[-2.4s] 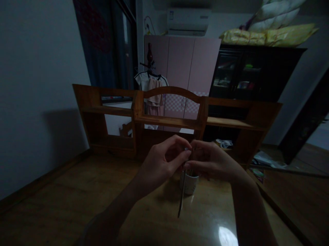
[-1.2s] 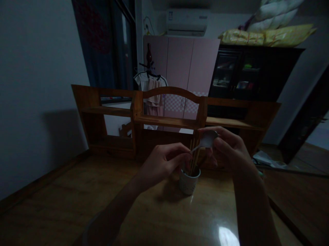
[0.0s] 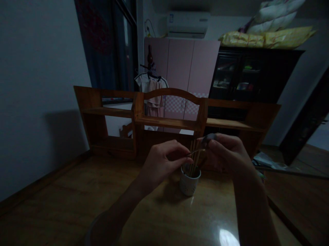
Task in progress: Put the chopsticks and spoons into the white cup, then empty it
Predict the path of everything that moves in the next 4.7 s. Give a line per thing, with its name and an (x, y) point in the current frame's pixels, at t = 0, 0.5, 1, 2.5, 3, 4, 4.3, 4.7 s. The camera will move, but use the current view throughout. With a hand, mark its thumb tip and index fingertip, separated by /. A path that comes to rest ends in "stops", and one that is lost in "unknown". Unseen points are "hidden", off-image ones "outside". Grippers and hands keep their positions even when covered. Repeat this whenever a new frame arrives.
metal spoon: (197, 150) (202, 152) (198, 149) (185, 137) (191, 140) (186, 135) (184, 136) (187, 138)
left hand: (194, 160)/(190, 157) (192, 157)/(195, 158) (191, 157)/(188, 154) (180, 143)/(186, 148) (185, 149)/(185, 147) (183, 146)/(185, 145) (179, 142)/(186, 144) (184, 147)/(184, 147)
right hand: (208, 142)/(200, 141) (218, 141)/(209, 145) (217, 138)/(203, 128) (217, 141)/(202, 132) (217, 142)/(205, 131) (215, 144)/(200, 132) (215, 144)/(200, 130) (216, 147)/(200, 132)

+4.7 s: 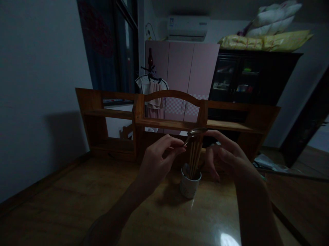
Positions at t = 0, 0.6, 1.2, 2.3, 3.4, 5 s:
metal spoon: (188, 140) (187, 145) (186, 140) (186, 138) (200, 155) hidden
left hand: (185, 149)/(185, 149) (188, 152)/(179, 150) (184, 149)/(184, 147) (185, 149)/(186, 147) (186, 150)/(187, 157) (186, 151)/(186, 159)
right hand: (217, 150)/(201, 134) (216, 150)/(197, 133) (218, 152)/(199, 134) (216, 154)/(198, 135) (204, 149)/(206, 154) (194, 174)/(195, 176)

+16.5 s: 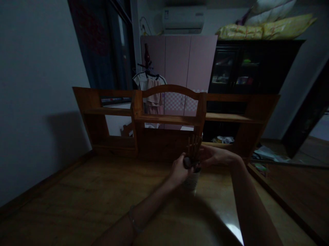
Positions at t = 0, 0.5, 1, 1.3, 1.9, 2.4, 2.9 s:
bunch of wooden chopsticks and metal spoons: (192, 159) (193, 159) (191, 159) (189, 158) (186, 155) (175, 144) (155, 138)
left hand: (197, 167)/(192, 157) (196, 167)/(193, 159) (196, 169)/(191, 163) (194, 166)/(190, 165) (194, 162)/(188, 162) (182, 145)/(181, 142) (158, 136)/(159, 135)
right hand: (204, 167)/(190, 149) (201, 162)/(189, 149) (200, 163)/(187, 152) (200, 161)/(189, 152) (198, 157)/(188, 148) (199, 154)/(189, 145) (197, 151)/(190, 145)

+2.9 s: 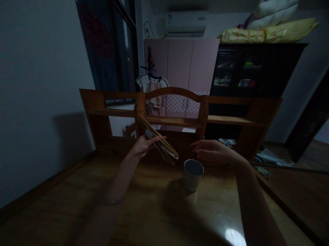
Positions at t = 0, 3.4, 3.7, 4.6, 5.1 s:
bunch of wooden chopsticks and metal spoons: (158, 139) (111, 186) (102, 187) (112, 183) (103, 192)
left hand: (161, 137)/(162, 136) (118, 186)/(123, 175) (115, 180)/(118, 169) (125, 182)/(121, 176) (111, 191)/(115, 186)
right hand: (199, 153)/(192, 147) (205, 152)/(199, 148) (205, 155)/(200, 150) stops

